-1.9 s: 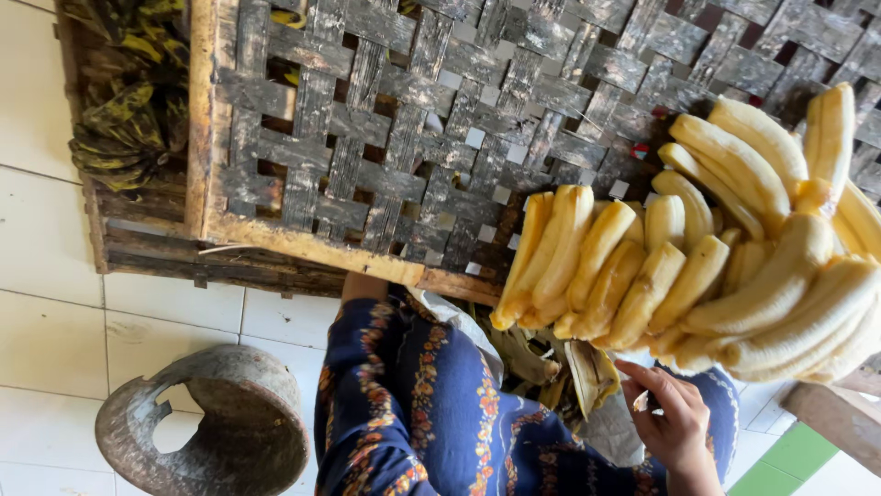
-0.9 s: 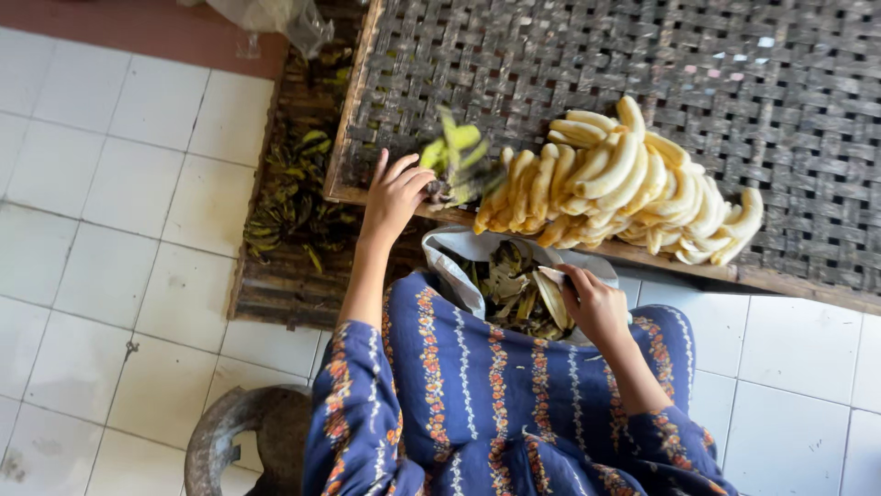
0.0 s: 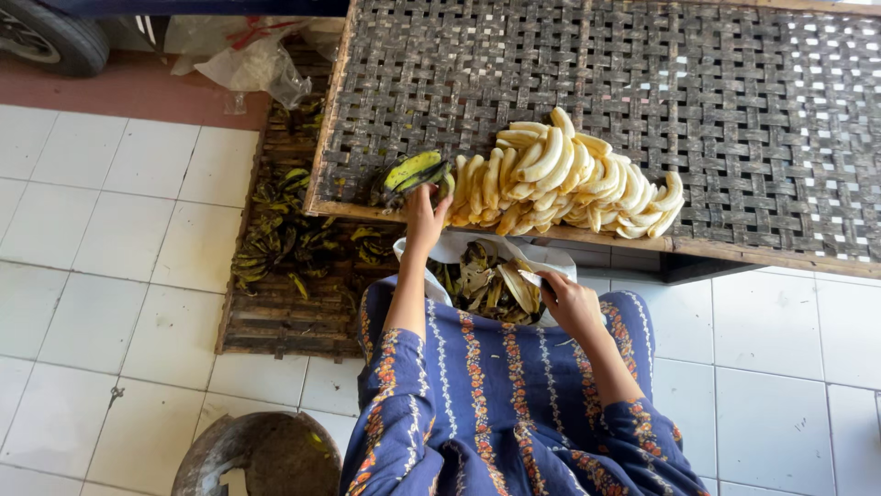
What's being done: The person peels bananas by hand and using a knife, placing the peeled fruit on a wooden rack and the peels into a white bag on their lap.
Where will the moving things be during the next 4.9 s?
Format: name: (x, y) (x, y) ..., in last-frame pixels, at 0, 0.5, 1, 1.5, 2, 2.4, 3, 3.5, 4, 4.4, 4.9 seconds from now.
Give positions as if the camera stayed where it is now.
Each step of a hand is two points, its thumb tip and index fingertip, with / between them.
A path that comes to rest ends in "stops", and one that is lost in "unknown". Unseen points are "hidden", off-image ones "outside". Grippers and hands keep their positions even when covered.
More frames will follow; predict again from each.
small knife with teal handle: (535, 280) (541, 263) (516, 262) (503, 256) (494, 268) (486, 278) (526, 282) (576, 269) (510, 275) (534, 330) (482, 297)
small bunch of green-black bananas: (416, 179) (427, 169) (441, 169) stops
banana: hidden (398, 195) (475, 254) (488, 270) (407, 249) (471, 267) (488, 278) (475, 290) (488, 292) (478, 291) (451, 275)
left hand: (452, 199)/(435, 191) (370, 178)/(396, 168) (485, 256)/(472, 237) (487, 282)/(489, 264) (392, 245)/(387, 230) (459, 247)/(472, 242) (487, 276)/(482, 240) (492, 269)/(498, 249) (470, 252)/(502, 251) (473, 252)/(490, 249) (433, 244)/(447, 239)
right hand: (542, 289)/(539, 275) (541, 271)/(543, 251) (516, 275)/(517, 242) (504, 259)/(512, 259) (525, 260)/(528, 256) (483, 286)/(488, 274) (518, 264)/(508, 276) (565, 257)/(553, 274) (499, 277)/(502, 267) (535, 354)/(536, 356) (496, 309)/(482, 286)

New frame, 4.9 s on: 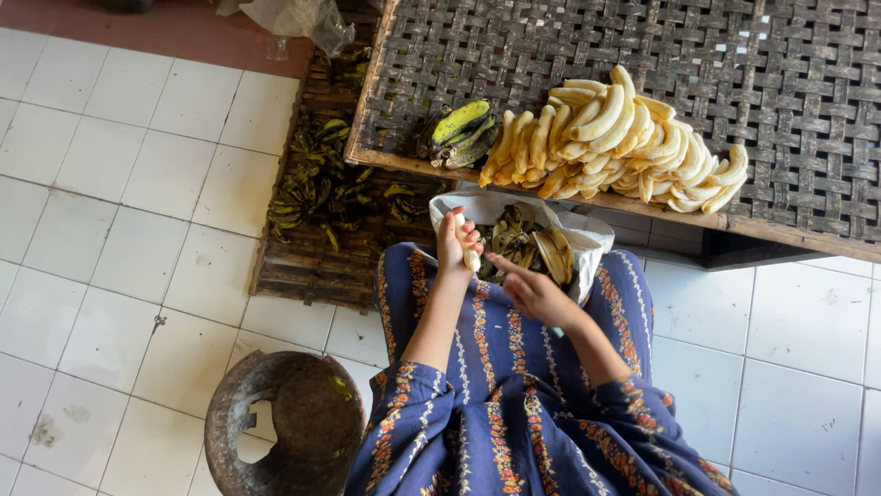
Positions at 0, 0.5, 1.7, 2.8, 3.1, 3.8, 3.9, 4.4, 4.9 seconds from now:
small knife with teal handle: (496, 265) (485, 268) (530, 223) (568, 182) (546, 154) (580, 227) (579, 223) (565, 224) (538, 233)
banana: (465, 244) (467, 243) (497, 260) (549, 114) (515, 113) stops
banana: hidden hidden hidden hidden hidden hidden hidden (448, 163) (515, 231)
left hand: (449, 211)/(463, 208) (443, 216)/(456, 213) (492, 228)/(503, 227) (469, 160)/(470, 151) (474, 164)/(473, 152) (486, 170)/(469, 154) (493, 163)/(473, 153) (416, 128)/(445, 136) (528, 242)/(521, 217)
right hand: (509, 277)/(496, 254) (495, 281)/(490, 252) (524, 234)/(527, 205) (528, 157)/(535, 126) (544, 168)/(551, 138) (570, 235)/(573, 216) (569, 234)/(570, 216) (569, 227)/(564, 213) (538, 243)/(542, 211)

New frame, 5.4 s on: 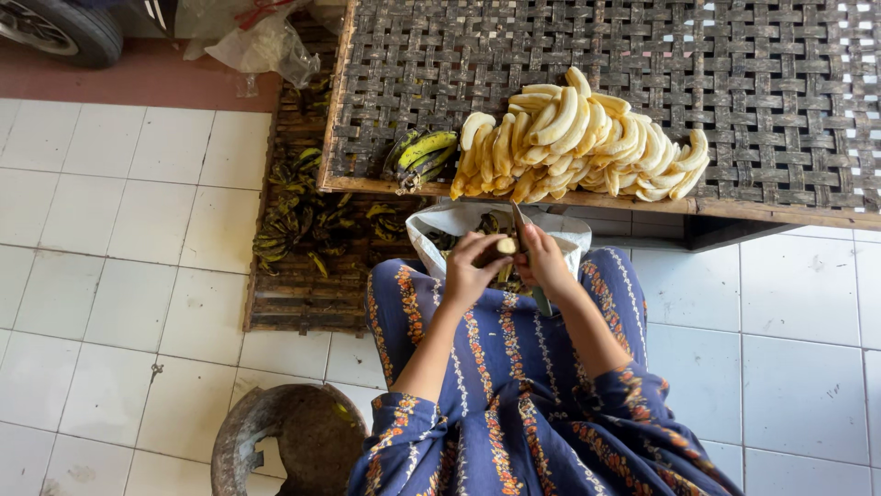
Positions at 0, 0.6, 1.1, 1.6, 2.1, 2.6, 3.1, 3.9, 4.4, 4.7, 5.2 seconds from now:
small knife with teal handle: (527, 251) (485, 262) (530, 259) (504, 270) (561, 250) (472, 282) (472, 288) (506, 236) (649, 189) (665, 200) (646, 216)
banana: (493, 248) (466, 253) (493, 273) (472, 268) (476, 275) (453, 259) (456, 270) (487, 270) (660, 155) (677, 156) (675, 150)
left hand: (507, 255)/(501, 237) (433, 233)/(456, 237) (490, 255)/(494, 236) (452, 228)/(456, 227) (480, 235)/(497, 240) (433, 235)/(445, 231) (430, 246)/(443, 241) (478, 244)/(487, 244) (463, 188)/(452, 166) (451, 163)/(428, 130) (400, 140)/(387, 137)
right hand: (530, 226)/(520, 236) (480, 266)/(488, 251) (528, 242)/(516, 246) (495, 270)/(498, 267) (551, 244)/(543, 251) (482, 293)/(470, 268) (477, 295)/(469, 261) (506, 251)/(506, 225) (643, 177)/(656, 170) (658, 201)/(675, 176) (642, 204)/(654, 188)

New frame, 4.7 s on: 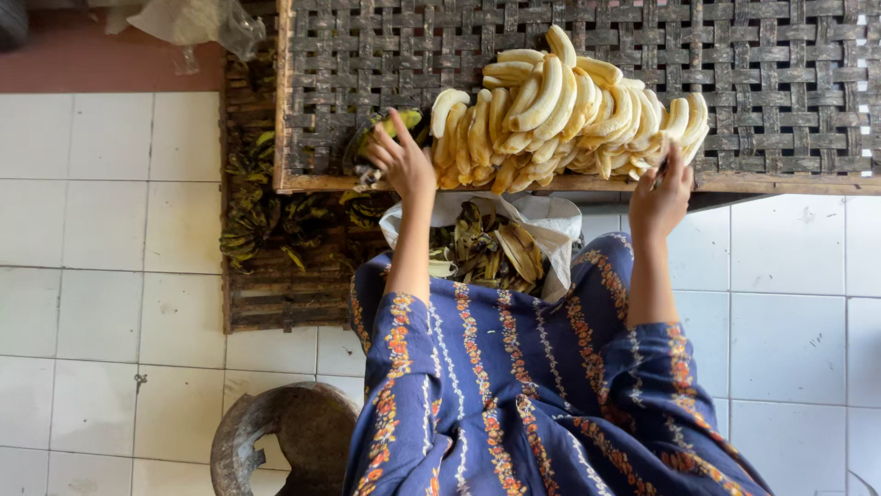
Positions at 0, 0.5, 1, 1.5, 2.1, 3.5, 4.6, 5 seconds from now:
small knife with teal handle: (661, 171) (640, 197) (628, 186) (596, 188) (584, 192) (485, 224) (497, 236) (521, 244)
banana: hidden (360, 132) (334, 169) (355, 168) (336, 172) (471, 234) (466, 249) (472, 250)
left hand: (420, 145)/(389, 112) (357, 129)/(343, 124) (296, 166)/(323, 153) (347, 151)/(345, 154) (362, 180)/(317, 172) (471, 248)/(472, 224) (449, 223)/(470, 216) (470, 255)/(475, 221)
right hand: (652, 173)/(672, 144) (635, 183)/(648, 164) (619, 180)/(635, 159) (591, 191)/(599, 169) (579, 198)/(587, 174) (489, 220)/(493, 220) (491, 241)/(488, 242) (519, 229)/(505, 228)

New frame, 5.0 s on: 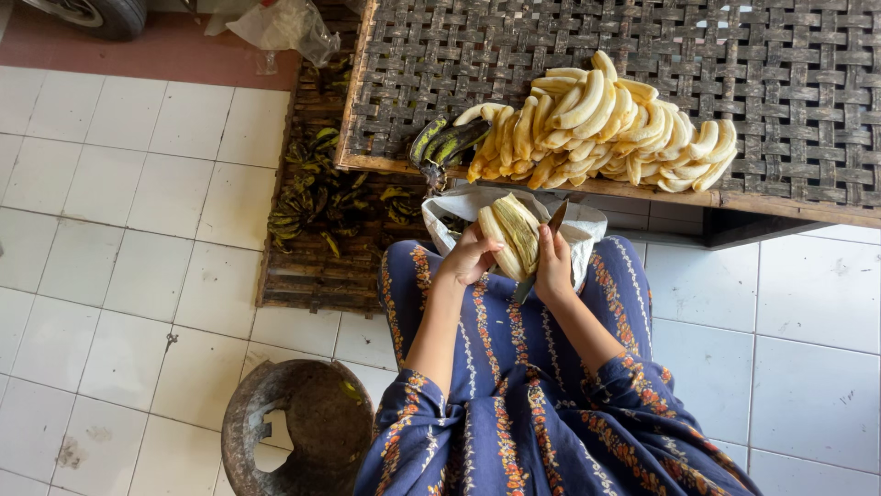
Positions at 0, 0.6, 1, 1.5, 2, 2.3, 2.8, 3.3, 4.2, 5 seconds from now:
small knife with teal handle: (545, 245) (545, 250) (554, 249) (611, 217) (479, 275) (478, 276) (485, 273) (545, 247) (659, 199) (665, 191)
banana: (500, 244) (504, 253) (512, 250) (478, 250) (456, 244) (455, 246) (466, 250) (487, 261) (649, 161) (724, 147)
green banana peel: hidden (525, 237) (532, 235) (582, 218) (523, 239) stops
left hand: (499, 244)/(506, 218) (497, 247)/(505, 205) (503, 242)/(509, 205) (487, 226)/(493, 213) (434, 221)/(447, 212) (432, 224)/(446, 217) (443, 231)/(457, 224) (474, 228)/(485, 224) (493, 216)/(476, 197) (442, 134)/(440, 137)
right hand: (546, 230)/(532, 229) (553, 225)/(525, 218) (563, 224)/(539, 217) (598, 218)/(582, 213) (486, 277)/(473, 252) (485, 277)/(472, 252) (486, 279)/(479, 244) (493, 253)/(486, 225) (653, 178)/(656, 179) (664, 188)/(684, 158)

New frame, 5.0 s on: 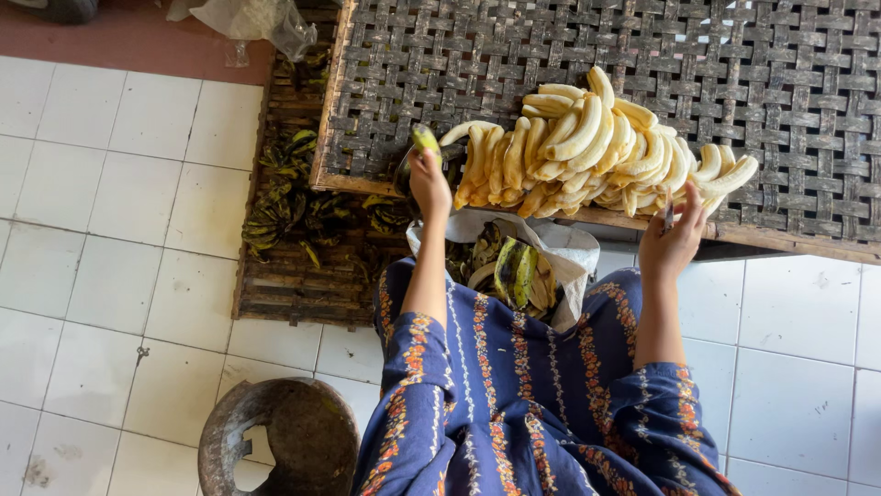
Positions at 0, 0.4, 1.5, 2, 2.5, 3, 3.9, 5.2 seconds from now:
small knife with teal handle: (668, 218) (640, 212) (522, 254) (514, 244) (530, 282) (531, 290) (524, 281) (535, 278)
banana: (425, 143) (389, 177) (498, 254) (491, 248) (493, 261) (476, 250) (414, 241) (496, 277)
left hand: (431, 150)/(429, 150) (358, 163)/(394, 147) (500, 264)/(501, 244) (491, 263)/(502, 243) (504, 269)/(491, 247) (487, 267)/(480, 234) (387, 233)/(405, 228) (489, 272)/(489, 229)
right hand: (666, 213)/(689, 185) (629, 204)/(644, 186) (522, 254)/(530, 252) (520, 234)/(523, 239) (537, 245)/(519, 260) (533, 257)/(519, 275) (520, 277)/(530, 271) (536, 257)/(519, 255)

